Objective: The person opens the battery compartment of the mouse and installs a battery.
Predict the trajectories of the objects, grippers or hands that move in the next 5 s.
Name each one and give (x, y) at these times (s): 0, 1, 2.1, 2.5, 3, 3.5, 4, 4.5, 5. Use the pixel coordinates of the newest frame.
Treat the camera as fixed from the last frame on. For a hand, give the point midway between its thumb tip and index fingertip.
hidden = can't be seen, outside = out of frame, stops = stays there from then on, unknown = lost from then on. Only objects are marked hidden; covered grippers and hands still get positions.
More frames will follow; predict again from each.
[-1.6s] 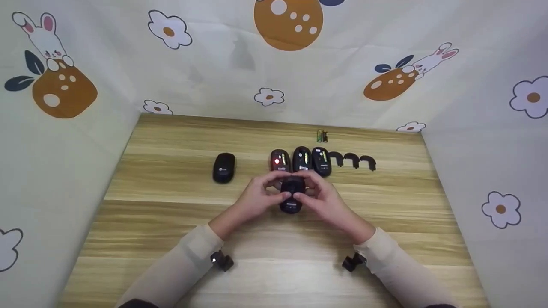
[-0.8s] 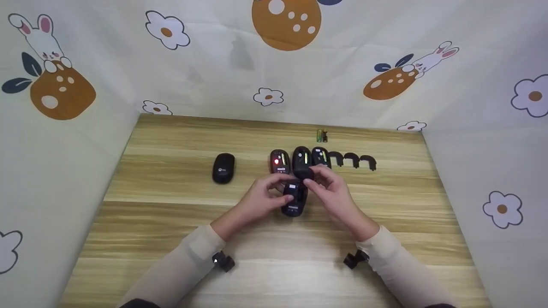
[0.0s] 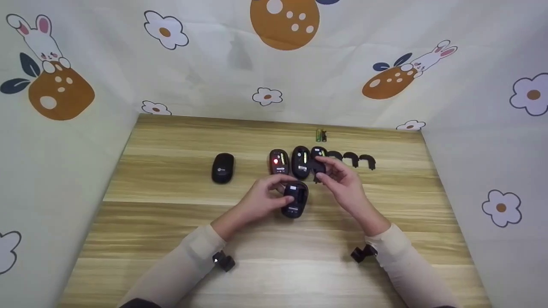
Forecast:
black mouse battery cover: (319, 167) (359, 161) (388, 158) (387, 160) stops
right hand: (314, 170) (354, 163) (385, 161) (383, 162) (383, 163) (383, 163) (383, 157) (359, 142) (334, 136)

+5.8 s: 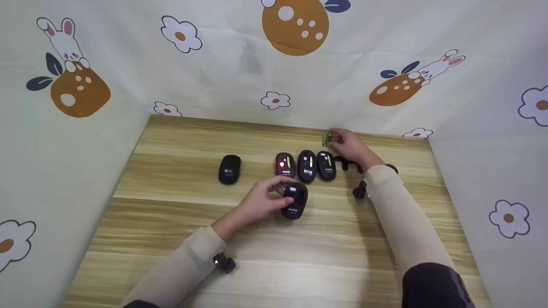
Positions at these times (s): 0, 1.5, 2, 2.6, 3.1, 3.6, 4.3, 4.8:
black battery: (330, 139) (334, 143) (328, 156) (313, 178) (302, 191) stops
right hand: (327, 138) (332, 140) (326, 154) (311, 175) (301, 187) stops

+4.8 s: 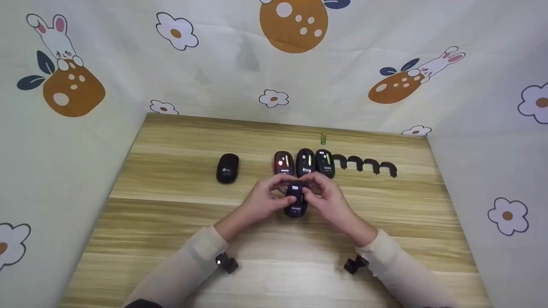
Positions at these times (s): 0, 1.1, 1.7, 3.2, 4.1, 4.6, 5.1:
dark wireless mouse: (296, 199) (291, 194) (286, 188) (265, 171) stops
black battery: (303, 195) (297, 189) (292, 181) (270, 166) (268, 161) stops
left hand: (294, 193) (287, 185) (281, 188) (260, 174) stops
right hand: (299, 189) (290, 197) (286, 191) (264, 175) stops

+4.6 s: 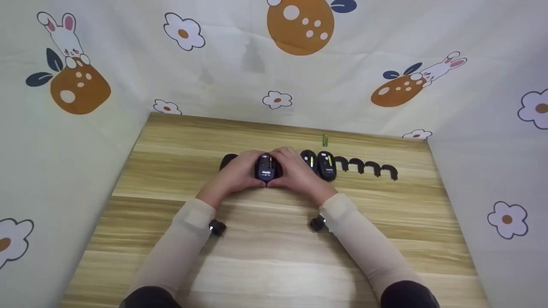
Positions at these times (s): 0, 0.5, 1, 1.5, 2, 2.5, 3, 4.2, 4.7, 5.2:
black wireless mouse with logo: (228, 162) (228, 162) (230, 165) (231, 168) (231, 167) (230, 168) (229, 168) (254, 166) (269, 170) (284, 174)
left hand: (263, 172) (263, 173) (254, 166) (233, 164) (226, 169) (226, 171) (225, 171) (249, 169) (264, 174) (278, 178)
right hand: (264, 172) (266, 172) (265, 168) (248, 169) (232, 170) (229, 171) (230, 171) (254, 170) (268, 174) (283, 179)

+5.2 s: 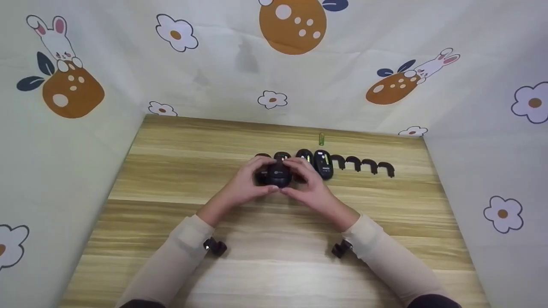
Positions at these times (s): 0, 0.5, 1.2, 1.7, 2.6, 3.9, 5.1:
black wireless mouse with logo: (279, 174) (286, 178) (292, 179) (294, 181) (293, 194) (294, 196) (296, 198)
left hand: (275, 177) (282, 179) (288, 183) (290, 184) (291, 186) (291, 188) (293, 191)
right hand: (280, 179) (286, 182) (292, 183) (293, 185) (294, 182) (293, 188) (299, 180)

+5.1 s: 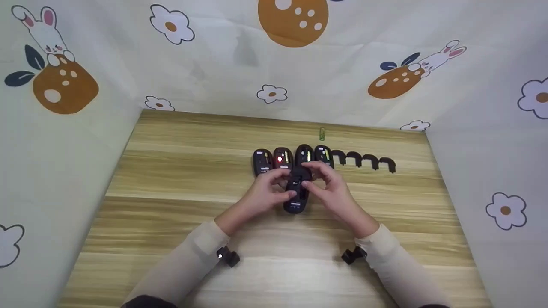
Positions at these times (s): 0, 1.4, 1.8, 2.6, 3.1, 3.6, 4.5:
black mouse battery cover: (301, 175) (340, 158) (355, 159) (386, 158) (399, 158) (408, 160) (406, 163)
right hand: (299, 177) (336, 163) (353, 163) (382, 161) (396, 161) (405, 162) (405, 165)

